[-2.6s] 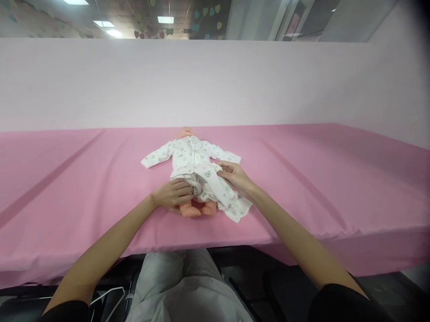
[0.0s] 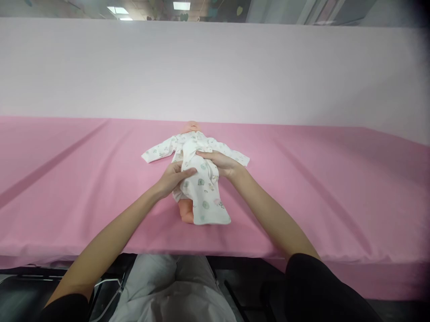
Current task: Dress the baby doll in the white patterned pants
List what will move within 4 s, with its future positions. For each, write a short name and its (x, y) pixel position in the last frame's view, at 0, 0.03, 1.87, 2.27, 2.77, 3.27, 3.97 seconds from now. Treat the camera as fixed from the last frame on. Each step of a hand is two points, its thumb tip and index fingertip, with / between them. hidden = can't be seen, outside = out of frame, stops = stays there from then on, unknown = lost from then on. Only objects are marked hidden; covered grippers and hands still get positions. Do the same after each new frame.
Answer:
white patterned pants: (199, 184) (198, 183) (193, 174) (193, 175) (193, 174) (199, 186) (196, 182)
left hand: (196, 169)/(198, 167) (194, 166)/(196, 165) (183, 159)/(183, 147) (187, 167)/(185, 150) (182, 167)/(179, 151) (194, 188)/(196, 169) (196, 182)/(196, 166)

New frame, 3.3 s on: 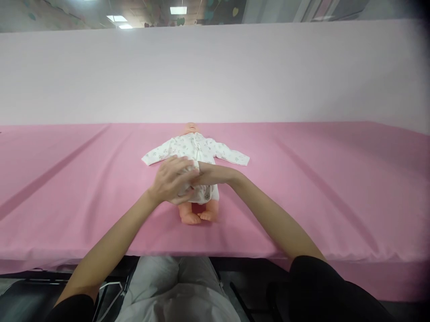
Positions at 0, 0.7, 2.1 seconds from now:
white patterned pants: (196, 187) (194, 183) (195, 197)
left hand: (191, 189)/(193, 171) (194, 183)/(194, 167) (191, 198)/(192, 198)
right hand: (193, 183)/(192, 181) (198, 189)/(196, 184) (196, 180)/(192, 167)

